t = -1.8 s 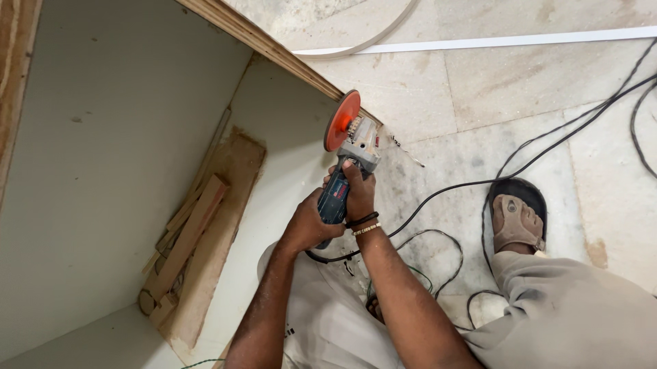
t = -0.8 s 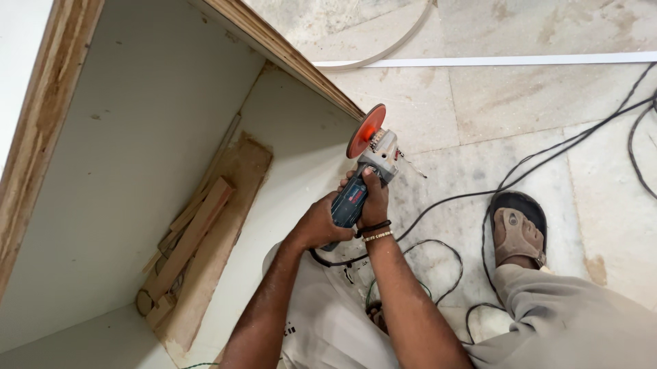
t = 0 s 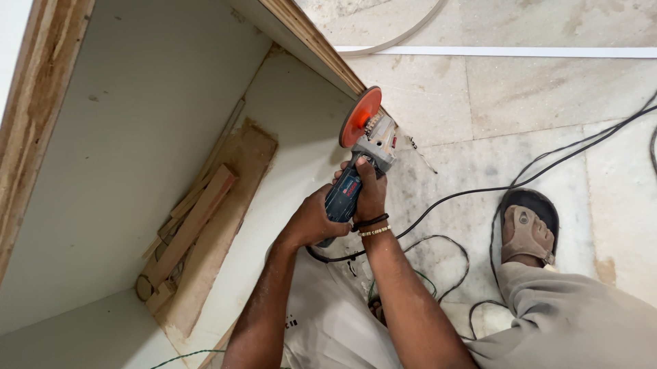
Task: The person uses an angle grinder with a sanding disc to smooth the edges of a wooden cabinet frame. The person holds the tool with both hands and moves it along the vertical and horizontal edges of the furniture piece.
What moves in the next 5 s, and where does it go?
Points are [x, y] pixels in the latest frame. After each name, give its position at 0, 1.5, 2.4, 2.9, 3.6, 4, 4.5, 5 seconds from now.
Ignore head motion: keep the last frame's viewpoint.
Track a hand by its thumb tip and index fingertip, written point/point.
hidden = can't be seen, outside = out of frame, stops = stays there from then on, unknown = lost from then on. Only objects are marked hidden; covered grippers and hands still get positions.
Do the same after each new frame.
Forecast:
blue angle grinder with orange sanding disc: [358, 162] [360, 165] [376, 154] [391, 165] [438, 158] [424, 161] [393, 163] [380, 161]
left hand: [348, 231]/[341, 200] [346, 230]/[341, 197] [352, 214]/[353, 182] [365, 229]/[363, 166] [409, 232]/[396, 191] [406, 229]/[387, 189] [383, 233]/[371, 197] [374, 236]/[361, 204]
right hand: [363, 160]/[354, 160] [365, 158]/[354, 156] [382, 138]/[360, 142] [401, 149]/[383, 144] [451, 161]/[433, 145] [441, 157]/[413, 155] [404, 159]/[387, 157] [388, 160]/[374, 158]

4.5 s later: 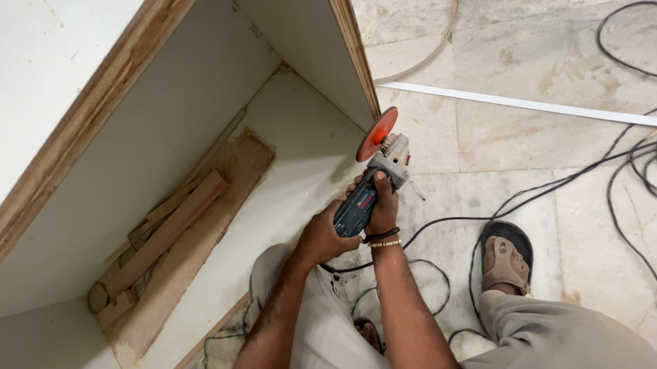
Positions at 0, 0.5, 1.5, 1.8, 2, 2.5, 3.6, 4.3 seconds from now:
blue angle grinder with orange sanding disc: [372, 177] [361, 174] [352, 176] [358, 178] [356, 177] [350, 172] [357, 172] [343, 166]
left hand: [358, 242]/[348, 208] [349, 243]/[339, 213] [332, 242]/[327, 207] [342, 245]/[335, 213] [340, 244]/[331, 215] [337, 244]/[325, 214] [342, 239]/[333, 207] [330, 241]/[320, 211]
right hand: [382, 175]/[366, 172] [368, 172]/[355, 171] [360, 173]/[348, 171] [367, 174]/[354, 177] [365, 171]/[351, 172] [356, 168]/[343, 167] [368, 167]/[352, 170] [347, 161]/[337, 162]

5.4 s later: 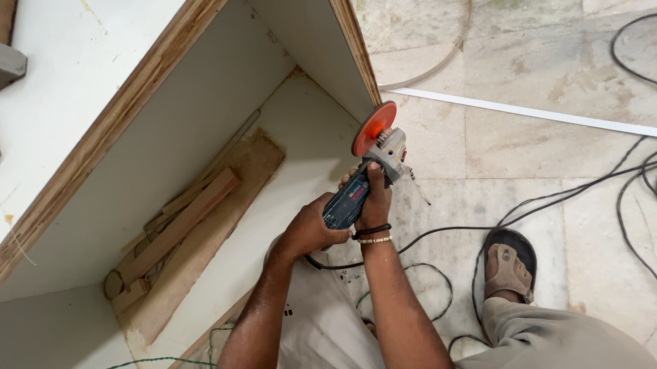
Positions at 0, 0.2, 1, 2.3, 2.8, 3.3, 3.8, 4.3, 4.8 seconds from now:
blue angle grinder with orange sanding disc: [365, 171] [361, 167] [333, 165] [343, 148] [353, 156] [345, 151] [319, 142] [365, 160] [348, 147]
left hand: [347, 238]/[339, 210] [344, 237]/[336, 209] [321, 245]/[315, 208] [333, 235]/[324, 199] [336, 237]/[329, 201] [332, 235]/[325, 197] [317, 238]/[302, 195] [343, 236]/[335, 200] [331, 232]/[323, 191]
right hand: [375, 166]/[362, 167] [370, 162]/[358, 162] [329, 170]/[326, 168] [338, 151]/[334, 148] [354, 154]/[347, 155] [347, 148]/[339, 150] [311, 152]/[310, 147] [371, 155]/[358, 156] [351, 144]/[343, 144]

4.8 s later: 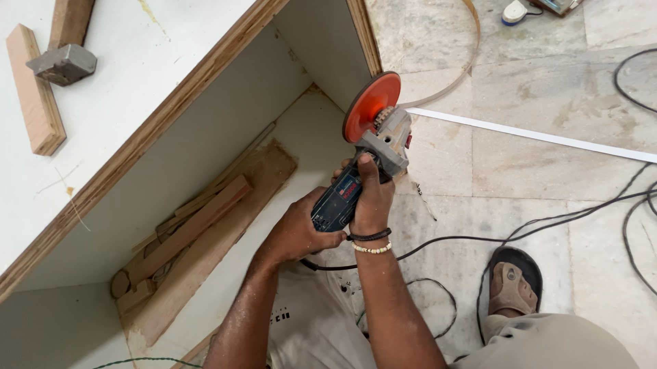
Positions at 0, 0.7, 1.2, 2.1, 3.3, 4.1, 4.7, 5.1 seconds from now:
blue angle grinder with orange sanding disc: [361, 160] [347, 154] [394, 180] [346, 156] [454, 133] [410, 117] [405, 112] [404, 117]
left hand: [342, 240]/[335, 201] [335, 246]/[327, 196] [370, 248]/[366, 208] [327, 243]/[320, 196] [456, 186]/[430, 169] [404, 158]/[394, 154] [400, 154]/[387, 144] [398, 150]/[386, 148]
right hand: [365, 157]/[357, 158] [342, 164]/[343, 150] [403, 177]/[391, 177] [344, 158]/[341, 153] [476, 124]/[438, 132] [429, 101]/[399, 114] [418, 100]/[391, 110] [419, 109]/[390, 114]

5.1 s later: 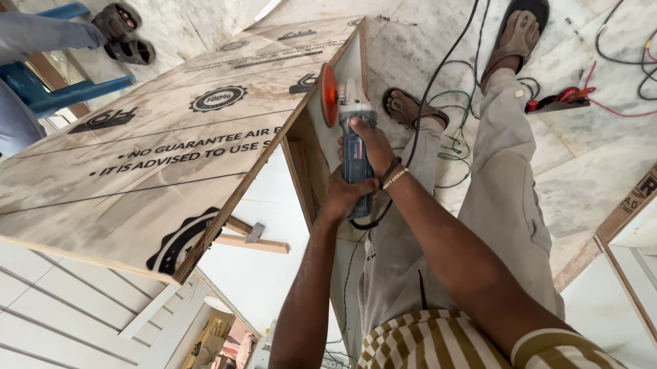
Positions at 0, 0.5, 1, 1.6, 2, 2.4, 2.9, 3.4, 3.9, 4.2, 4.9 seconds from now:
blue angle grinder with orange sanding disc: [355, 133] [344, 144] [346, 153] [351, 131] [336, 141] [338, 151] [361, 162] [347, 152] [338, 171] [362, 171] [332, 156]
left hand: [375, 183]/[369, 172] [366, 196]/[357, 179] [367, 206]/[358, 190] [372, 182]/[364, 166] [359, 190]/[353, 180] [360, 203]/[353, 188] [381, 212]/[374, 199] [368, 202]/[364, 194] [363, 223]/[354, 204] [384, 229]/[376, 212] [355, 209]/[348, 195]
right hand: [355, 120]/[345, 131] [340, 134]/[336, 140] [341, 144]/[336, 149] [350, 119]/[341, 127] [330, 126]/[327, 135] [333, 139]/[328, 144] [359, 150]/[352, 155] [343, 134]/[337, 144] [332, 158]/[327, 164] [362, 161]/[354, 164] [326, 143]/[321, 148]

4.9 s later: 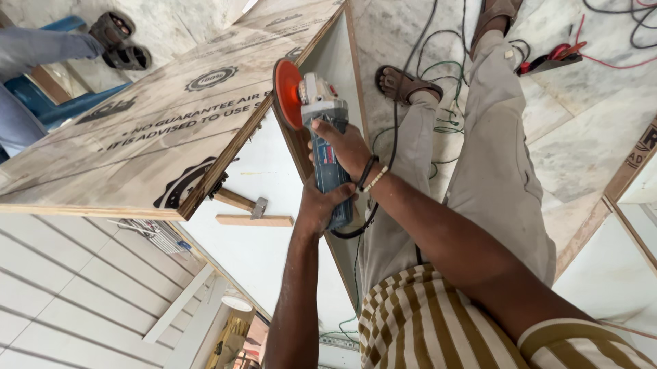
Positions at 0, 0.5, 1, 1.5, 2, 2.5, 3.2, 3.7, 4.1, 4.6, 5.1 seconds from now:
blue angle grinder with orange sanding disc: [324, 138] [324, 153] [334, 126] [322, 135] [321, 143] [333, 142] [311, 143] [302, 152] [322, 156] [309, 145] [304, 161]
left hand: [352, 189]/[345, 177] [354, 204]/[345, 190] [357, 174]/[351, 166] [350, 185]/[344, 173] [348, 196]/[339, 180] [358, 190]/[350, 177] [340, 198]/[332, 179] [335, 209]/[326, 187] [349, 213]/[341, 194] [338, 205]/[330, 183] [340, 222]/[328, 196]
right hand: [316, 125]/[314, 133] [315, 142]/[314, 148] [326, 110]/[324, 126] [310, 121]/[312, 131] [309, 134]/[309, 142] [327, 127]/[324, 137] [298, 132]/[302, 140] [290, 146]/[292, 145] [313, 145]/[311, 143] [298, 136]/[299, 140] [290, 157]/[292, 154]

